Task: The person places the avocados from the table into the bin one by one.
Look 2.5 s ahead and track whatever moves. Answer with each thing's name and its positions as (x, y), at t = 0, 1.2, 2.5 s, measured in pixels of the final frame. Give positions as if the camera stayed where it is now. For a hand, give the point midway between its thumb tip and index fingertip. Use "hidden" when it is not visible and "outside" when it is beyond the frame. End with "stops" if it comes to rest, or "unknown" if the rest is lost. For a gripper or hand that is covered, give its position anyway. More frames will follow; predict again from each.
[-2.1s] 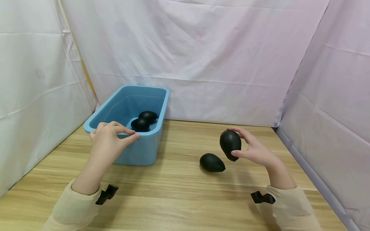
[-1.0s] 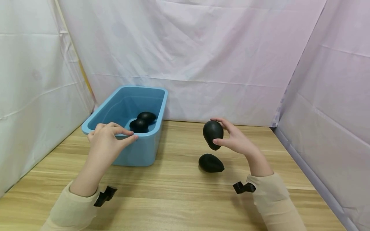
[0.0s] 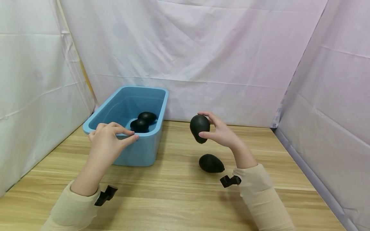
dark avocado: (200, 128) (180, 121) hidden
right hand: (199, 123) (178, 116) unknown

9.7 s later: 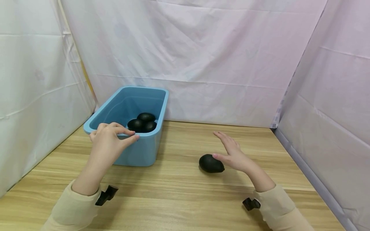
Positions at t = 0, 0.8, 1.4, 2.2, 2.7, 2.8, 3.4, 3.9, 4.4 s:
right hand: (215, 144) (215, 149) (215, 155) (212, 159) (211, 161) (210, 162) (210, 162) (210, 162) (210, 159)

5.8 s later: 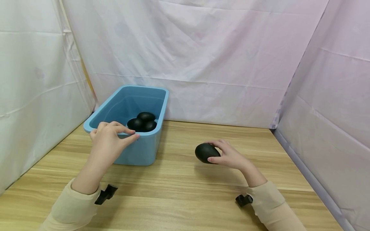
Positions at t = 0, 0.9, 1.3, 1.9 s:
dark avocado: (207, 153) (203, 146) (200, 140) hidden
right hand: (207, 152) (203, 144) (199, 138) unknown

